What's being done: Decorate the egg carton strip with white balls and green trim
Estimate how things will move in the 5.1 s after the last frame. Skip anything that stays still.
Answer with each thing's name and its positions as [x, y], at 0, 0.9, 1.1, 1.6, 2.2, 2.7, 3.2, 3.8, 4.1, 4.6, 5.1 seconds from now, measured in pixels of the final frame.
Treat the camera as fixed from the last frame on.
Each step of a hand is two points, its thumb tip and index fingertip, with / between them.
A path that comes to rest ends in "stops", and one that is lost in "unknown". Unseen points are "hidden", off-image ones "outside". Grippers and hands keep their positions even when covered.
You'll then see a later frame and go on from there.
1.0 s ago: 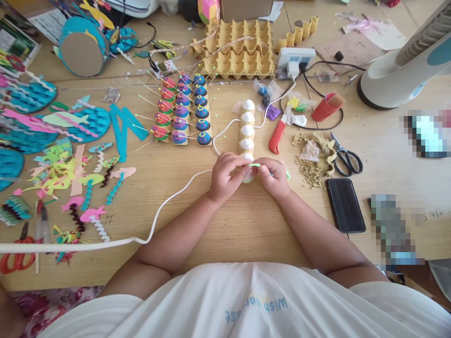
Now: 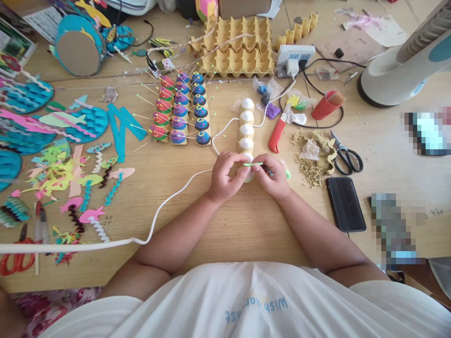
left hand: [250, 167]/[248, 161] [256, 172]/[250, 160] [253, 168]/[250, 165] [249, 167]/[244, 170] [253, 168]/[250, 165] [252, 169]/[249, 169] [251, 167]/[249, 164] [246, 166]/[245, 168] [248, 167]/[248, 162] [249, 165]/[248, 164] [249, 167]/[245, 172]

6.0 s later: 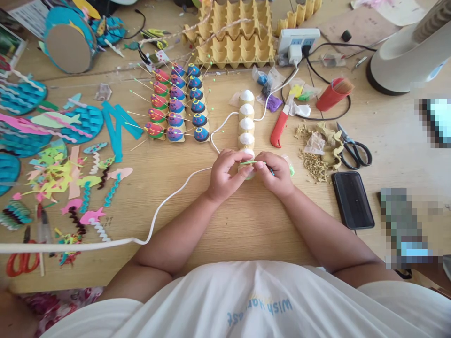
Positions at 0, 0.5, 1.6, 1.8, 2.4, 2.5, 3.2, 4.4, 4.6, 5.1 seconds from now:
left hand: [254, 167]/[251, 159] [251, 164]/[250, 163] [247, 163]/[246, 166] [253, 167]/[250, 159] [249, 167]/[245, 173] [248, 167]/[245, 174] [253, 165]/[250, 163] [252, 164]/[252, 162] [248, 162]/[249, 159] [255, 167]/[252, 154]
right hand: [255, 163]/[252, 171] [253, 164]/[254, 164] [252, 165]/[252, 169] [254, 163]/[254, 170] [252, 169]/[254, 167] [252, 168]/[253, 166] [254, 166]/[254, 167] [260, 160]/[250, 161] [248, 169]/[247, 157] [252, 161]/[254, 162]

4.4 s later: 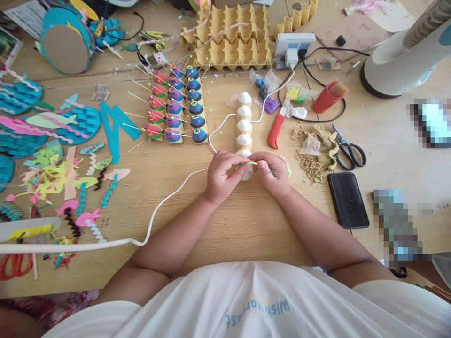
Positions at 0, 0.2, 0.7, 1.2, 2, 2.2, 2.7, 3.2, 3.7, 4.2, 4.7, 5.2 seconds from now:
left hand: [249, 165]/[249, 163] [245, 163]/[246, 160] [252, 168]/[249, 156] [246, 165]/[246, 165] [258, 178]/[252, 159] [252, 169]/[251, 161] [246, 162]/[245, 159] [244, 163]/[245, 154] [247, 164]/[248, 159] [241, 161]/[244, 166] [238, 157]/[242, 160] [237, 157]/[242, 156]
right hand: [257, 161]/[247, 162] [245, 170]/[244, 158] [248, 162]/[251, 163] [248, 166]/[248, 158] [255, 156]/[256, 168] [257, 156]/[256, 168] [255, 161]/[251, 154] [247, 162]/[249, 162] [251, 162]/[254, 168] [251, 162]/[254, 173] [252, 158]/[252, 167] [250, 158]/[251, 159]

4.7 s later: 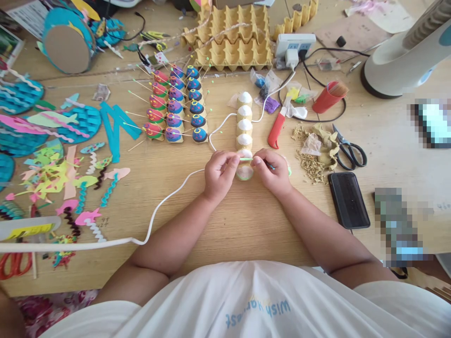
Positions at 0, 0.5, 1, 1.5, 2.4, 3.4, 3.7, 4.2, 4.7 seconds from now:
left hand: [238, 156]/[242, 159] [237, 156]/[242, 155] [236, 154]/[236, 166] [240, 158]/[240, 149] [243, 160]/[243, 157] [245, 161]/[244, 159] [245, 160]/[243, 154] [244, 161]/[242, 163] [240, 160]/[243, 167]

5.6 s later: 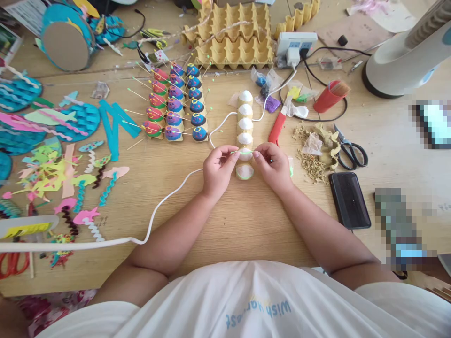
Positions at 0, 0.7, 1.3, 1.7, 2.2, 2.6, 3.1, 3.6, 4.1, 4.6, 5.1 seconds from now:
thin blue sculpting tool: [271, 161] [267, 165] [266, 168] [266, 169] [265, 170] [265, 170] [265, 165] [267, 163] [264, 162] stops
left hand: [239, 151]/[236, 150] [241, 152]/[240, 151] [240, 151]/[239, 150] [241, 152]/[241, 152] [241, 154]/[240, 153] [243, 155]/[242, 153] [241, 151]/[240, 152] [241, 151]/[239, 160] [239, 148]/[236, 162] stops
right hand: [252, 151]/[255, 156] [251, 153]/[252, 159] [248, 155]/[251, 161] [251, 155]/[251, 161] [249, 158]/[249, 163] [249, 157]/[249, 162] [250, 152]/[257, 164] stops

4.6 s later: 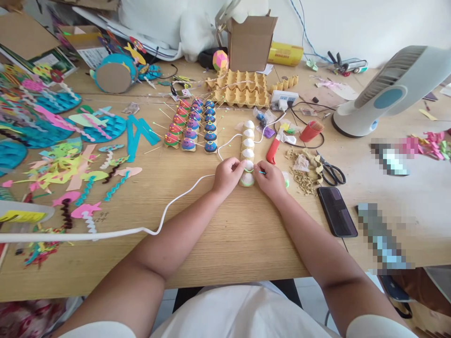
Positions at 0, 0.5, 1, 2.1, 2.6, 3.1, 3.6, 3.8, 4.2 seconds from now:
thin green clay strip: [248, 170] [248, 170] [249, 170] [249, 167] stops
thin blue sculpting tool: [263, 172] [263, 172] [263, 170] [272, 165] stops
left hand: [246, 161]/[239, 171] [244, 162]/[239, 171] [244, 162]/[237, 172] [239, 154]/[238, 165] [244, 154]/[239, 153] [245, 156]/[242, 155] [243, 154]/[241, 157] [243, 154]/[237, 155] [243, 152]/[236, 156]
right hand: [254, 166]/[256, 173] [254, 166]/[256, 173] [256, 164]/[256, 171] [253, 168]/[261, 163] stops

